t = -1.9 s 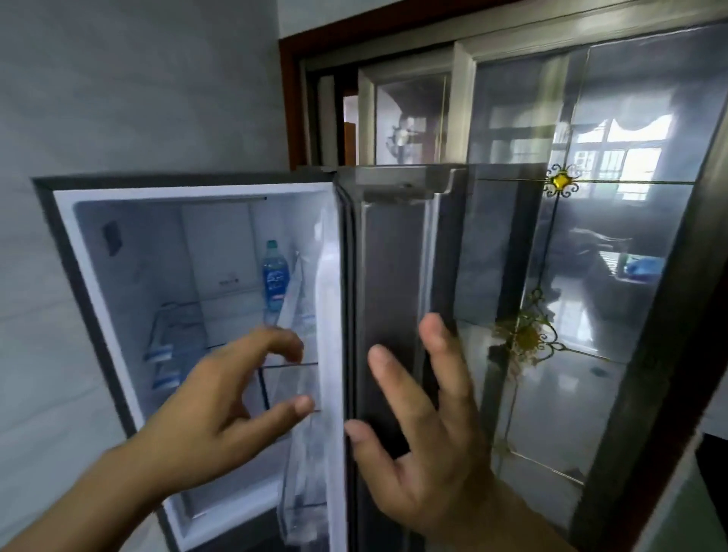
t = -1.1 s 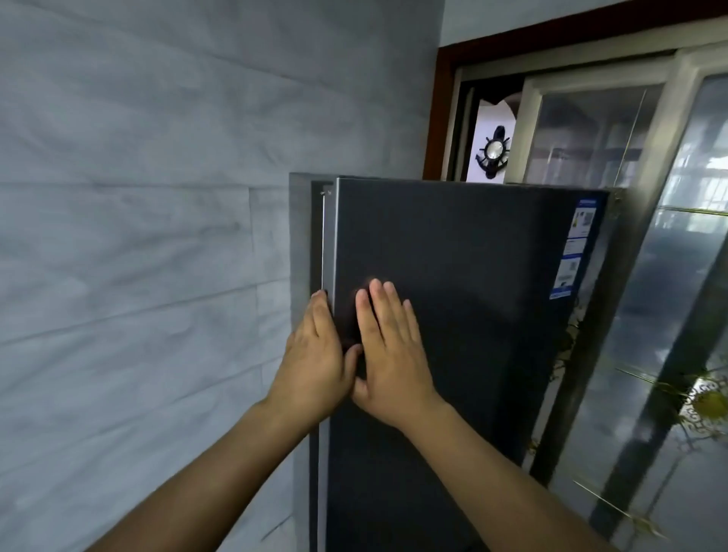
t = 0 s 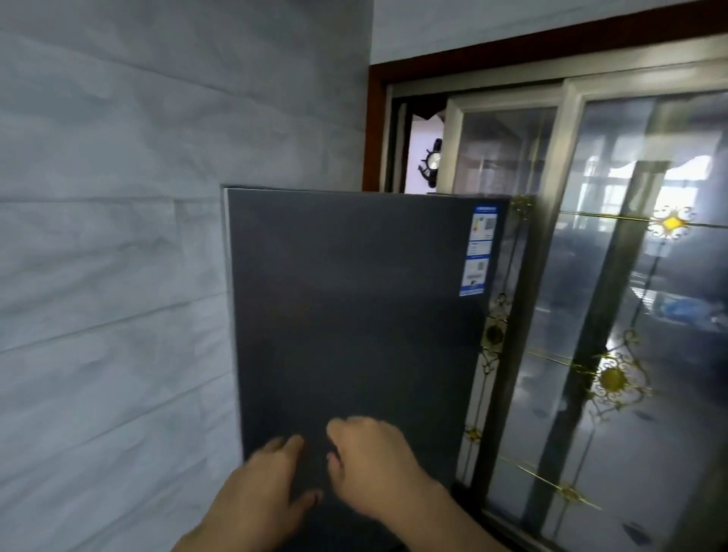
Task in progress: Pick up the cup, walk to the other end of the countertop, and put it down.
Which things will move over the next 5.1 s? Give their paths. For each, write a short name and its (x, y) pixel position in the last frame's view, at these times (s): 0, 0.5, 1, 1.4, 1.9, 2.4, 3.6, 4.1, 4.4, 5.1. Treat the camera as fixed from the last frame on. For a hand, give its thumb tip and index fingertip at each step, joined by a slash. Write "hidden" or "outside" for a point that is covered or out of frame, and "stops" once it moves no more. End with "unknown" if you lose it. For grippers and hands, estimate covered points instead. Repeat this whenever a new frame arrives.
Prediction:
left hand: (326, 485)/(315, 437) outside/(570, 519) outside unknown
right hand: (331, 451)/(339, 448) outside/(618, 547) outside unknown

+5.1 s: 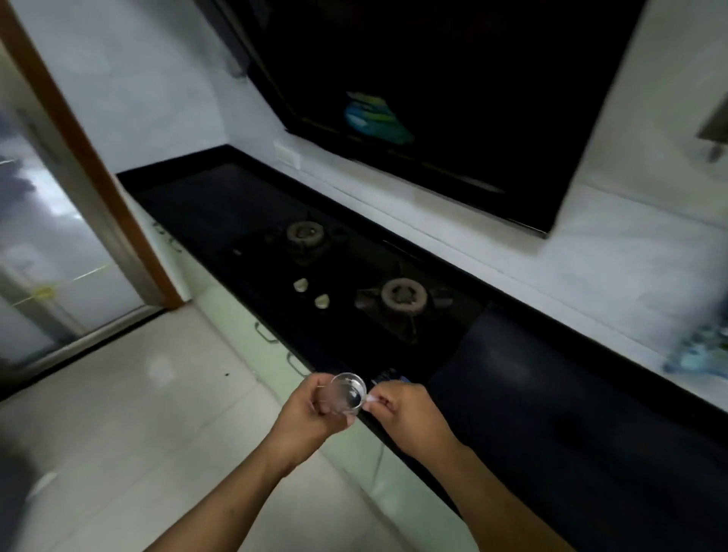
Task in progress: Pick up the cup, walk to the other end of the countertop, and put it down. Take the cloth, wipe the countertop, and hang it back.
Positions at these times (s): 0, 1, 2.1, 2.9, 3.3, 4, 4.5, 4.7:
small clear glass cup: (347, 393) (129, 245) (141, 175) (185, 196) (189, 198) (157, 164) hidden hidden
left hand: (354, 425)/(344, 393) (134, 263)/(124, 250) (141, 184)/(141, 176) (184, 203)/(185, 196) (187, 204)/(189, 198) (157, 160)/(164, 154) (150, 149)/(169, 143) (144, 171)/(172, 164)
right hand: (366, 402)/(375, 413) (143, 243)/(155, 250) (152, 179)/(153, 182) (194, 197)/(194, 201) (199, 200)/(199, 203) (175, 171)/(185, 169) (155, 164)/(171, 166) (134, 190)/(143, 193)

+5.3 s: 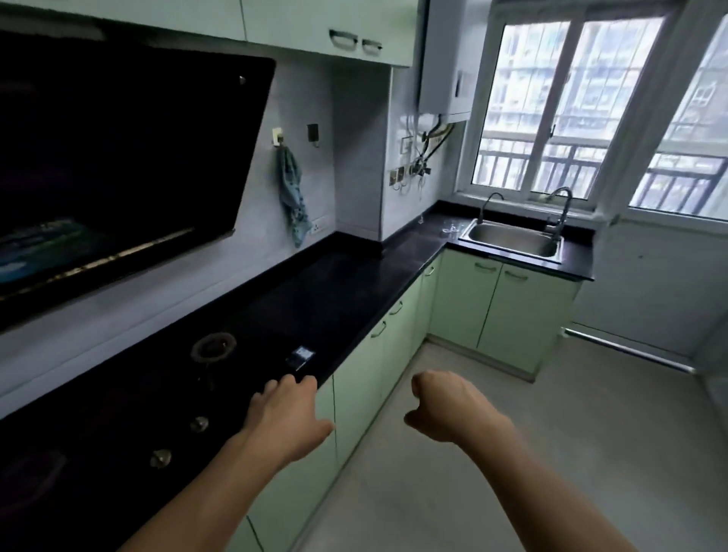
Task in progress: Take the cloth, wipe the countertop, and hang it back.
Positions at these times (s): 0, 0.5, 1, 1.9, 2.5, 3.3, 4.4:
light blue polka-dot cloth: (292, 193) (292, 193) (292, 193) (292, 193) (292, 193) (294, 185) (301, 152)
left hand: (336, 417)/(315, 394) (375, 311)/(362, 301) (398, 262)/(386, 256) (357, 227)/(344, 226) (350, 226)/(332, 225) (334, 231)/(316, 233) (322, 203)/(310, 204)
right hand: (411, 410)/(423, 405) (432, 318)/(444, 314) (438, 272)/(444, 269) (383, 225)/(383, 223) (359, 221)/(357, 220) (299, 163)/(307, 163) (298, 118)/(296, 116)

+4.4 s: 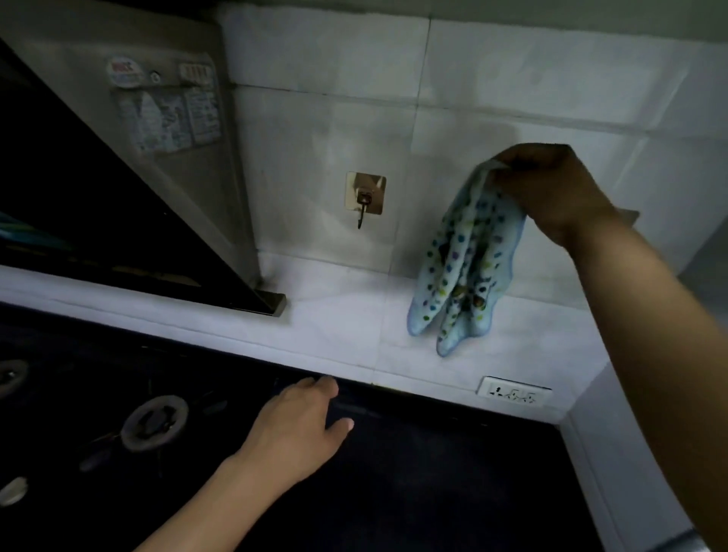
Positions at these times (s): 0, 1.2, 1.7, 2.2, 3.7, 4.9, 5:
light blue polka-dot cloth: (469, 259) outside outside outside outside outside (427, 537)
left hand: (357, 412)/(343, 385) outside outside outside outside (423, 521)/(403, 533) (427, 471)/(412, 480)
right hand: (491, 180)/(486, 176) outside outside outside outside (441, 494)/(448, 500) (454, 455)/(464, 461)

